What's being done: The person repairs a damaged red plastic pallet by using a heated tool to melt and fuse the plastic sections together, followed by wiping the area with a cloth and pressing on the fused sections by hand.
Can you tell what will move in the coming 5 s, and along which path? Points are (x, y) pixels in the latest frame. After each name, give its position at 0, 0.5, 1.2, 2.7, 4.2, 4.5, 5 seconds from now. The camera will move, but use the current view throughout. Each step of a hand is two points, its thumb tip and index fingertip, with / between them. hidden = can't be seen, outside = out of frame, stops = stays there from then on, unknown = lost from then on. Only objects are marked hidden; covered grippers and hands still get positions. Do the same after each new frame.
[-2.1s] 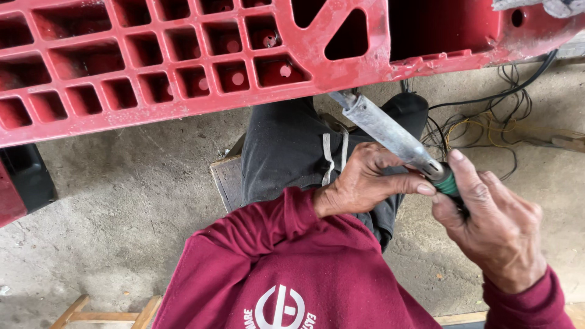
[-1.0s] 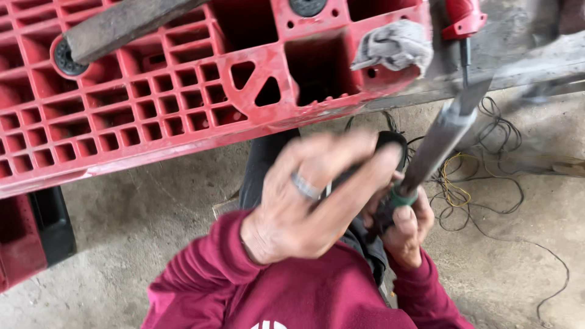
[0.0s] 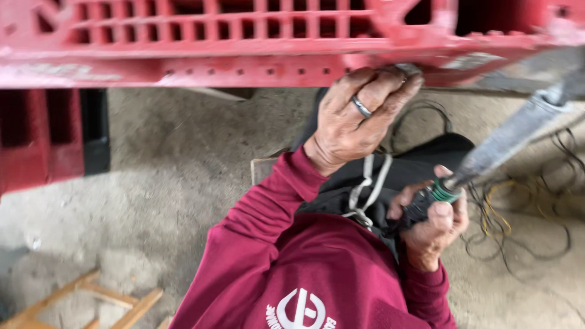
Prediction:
soldering iron with green handle: (489, 154) (448, 166) (467, 150) (431, 159) (406, 133) (412, 128) (406, 129)
crumpled grey cloth: (402, 72) (350, 58) (369, 67) (406, 124) (345, 96) (344, 68) (344, 61)
left hand: (387, 96)/(418, 76) (339, 95)/(351, 66) (371, 86)/(365, 78) (397, 132)/(408, 120) (367, 76)/(355, 63) (377, 77)/(359, 35) (389, 67)/(378, 49)
right hand: (443, 202)/(438, 171) (426, 201)/(418, 173) (427, 203)/(422, 168) (421, 199)/(425, 174) (407, 162)/(422, 140) (409, 160)/(424, 137) (403, 159)/(420, 136)

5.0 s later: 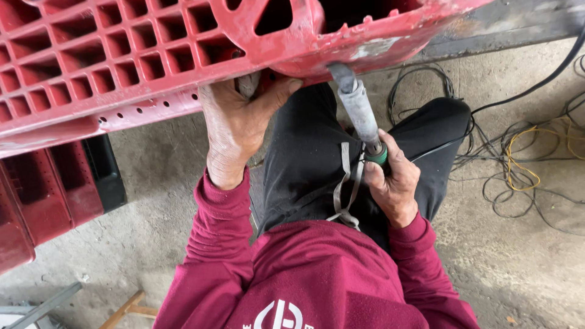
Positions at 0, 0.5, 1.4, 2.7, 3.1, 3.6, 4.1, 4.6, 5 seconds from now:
soldering iron with green handle: (366, 126) (370, 124) (420, 134) (373, 123) (364, 126) (361, 126) (365, 127) (381, 134) (397, 136)
crumpled grey cloth: (248, 84) (257, 83) hidden (241, 81) hidden hidden hidden (235, 80) (271, 81)
left hand: (299, 80)/(282, 64) (308, 85)/(289, 62) (329, 123)/(341, 90) (267, 71)/(265, 64) (281, 70)/(267, 46) (271, 71)/(267, 47) (273, 70)/(268, 50) (297, 77)/(268, 46) (315, 80)/(294, 51)
right hand: (367, 158)/(382, 132) (370, 161)/(385, 135) (406, 175)/(411, 144) (368, 156)/(384, 131) (367, 158)/(378, 133) (363, 158)/(379, 133) (365, 161)/(378, 136) (375, 170)/(387, 146) (383, 175)/(393, 150)

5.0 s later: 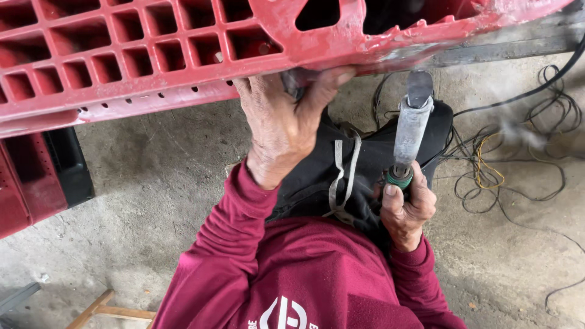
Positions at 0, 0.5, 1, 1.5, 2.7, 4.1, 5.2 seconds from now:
soldering iron with green handle: (407, 146) (404, 148) (383, 134) (399, 136) (454, 143) (394, 135) (361, 124)
crumpled grey cloth: (292, 83) (279, 114) (266, 146) (252, 98) (248, 88) (310, 140) (292, 126)
left hand: (337, 86)/(324, 54) (243, 64)/(234, 53) (245, 116)/(262, 122) (275, 102)/(250, 74) (272, 104)/(232, 66) (308, 115)/(320, 109) (297, 117)/(306, 109)
right hand: (391, 184)/(400, 159) (393, 183)/(392, 166) (384, 169)/(398, 144) (405, 180)/(427, 151) (453, 186)/(484, 154) (403, 177)/(417, 151) (370, 172)/(392, 141)

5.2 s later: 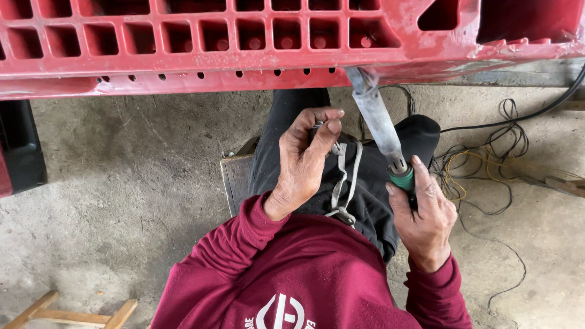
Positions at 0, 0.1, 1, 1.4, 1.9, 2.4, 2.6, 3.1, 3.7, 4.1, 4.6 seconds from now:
soldering iron with green handle: (386, 137) (380, 135) (373, 146) (371, 144) (370, 142) (363, 143) (363, 143) (371, 145) (377, 148) (367, 146) (398, 150)
crumpled grey cloth: (325, 133) (325, 133) (306, 135) (306, 133) (308, 121) (284, 91) (288, 93) (293, 93) (299, 93) (311, 94) (320, 100)
left hand: (335, 125)/(340, 117) (332, 124)/(337, 117) (291, 115)/(300, 107) (278, 111)/(301, 108) (316, 137)/(300, 102) (293, 109)/(270, 83) (296, 110)/(272, 78) (301, 109)/(272, 72) (307, 110)/(281, 77) (319, 115)/(294, 81) (331, 119)/(307, 86)
right hand: (390, 184)/(417, 157) (383, 182)/(410, 155) (360, 190)/(384, 162) (360, 190)/(381, 160) (368, 190)/(390, 161) (360, 189)/(383, 159) (364, 191)/(384, 159) (371, 193)/(391, 163) (377, 195)/(397, 166) (369, 197)/(389, 167) (403, 197)/(420, 165)

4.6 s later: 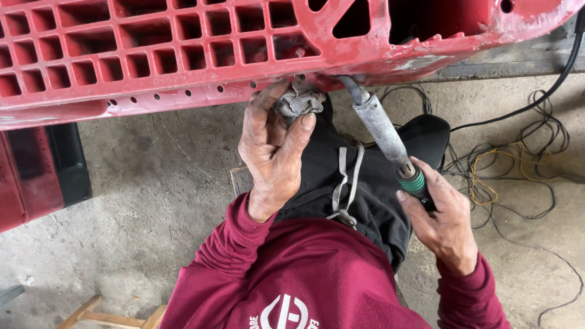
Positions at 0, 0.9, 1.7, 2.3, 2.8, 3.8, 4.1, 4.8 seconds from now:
soldering iron with green handle: (392, 146) (396, 145) (392, 163) (367, 141) (375, 143) (441, 144) (388, 145) (362, 148)
crumpled grey cloth: (299, 102) (301, 100) (362, 81) (336, 98) (315, 113) outside outside outside
left hand: (311, 119)/(285, 90) (313, 118)/(288, 91) (358, 99)/(355, 94) (270, 81)/(271, 69) (302, 117)/(305, 101) outside outside (336, 11)/outside
right hand: (401, 193)/(415, 160) (408, 192)/(421, 156) (384, 205)/(398, 178) (368, 188)/(379, 160) (368, 186)/(382, 162) (443, 178)/(487, 149) (387, 193)/(396, 165) (362, 195)/(364, 166)

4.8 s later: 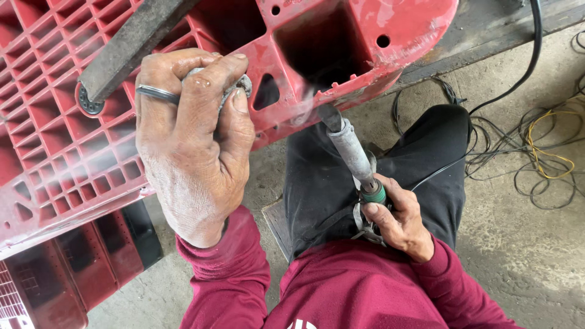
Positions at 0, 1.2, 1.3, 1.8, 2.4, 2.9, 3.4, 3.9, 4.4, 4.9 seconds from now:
soldering iron with green handle: (357, 161) (369, 164) (363, 165) (359, 163) (365, 161) (363, 162) (371, 164) (415, 166) (413, 170) (372, 160)
crumpled grey cloth: (229, 86) (227, 84) (228, 85) (275, 104) (276, 102) (273, 105) (268, 115) (346, 126) (334, 132) (314, 164)
left hand: (231, 101)/(236, 71) (230, 94)/(233, 71) (233, 95)/(235, 72) (293, 113)/(283, 66) (292, 114)/(277, 63) (292, 116)/(273, 67) (284, 121)/(256, 95) (333, 129)/(348, 122) (335, 145)/(332, 142) (316, 167)/(301, 167)
right hand: (370, 205)/(366, 177) (378, 213)/(364, 185) (374, 213)/(361, 185) (372, 212)/(358, 186) (376, 208)/(365, 185) (371, 204)/(369, 177) (380, 210)/(370, 191) (409, 211)/(398, 190) (410, 216)/(401, 191) (385, 204)/(378, 183)

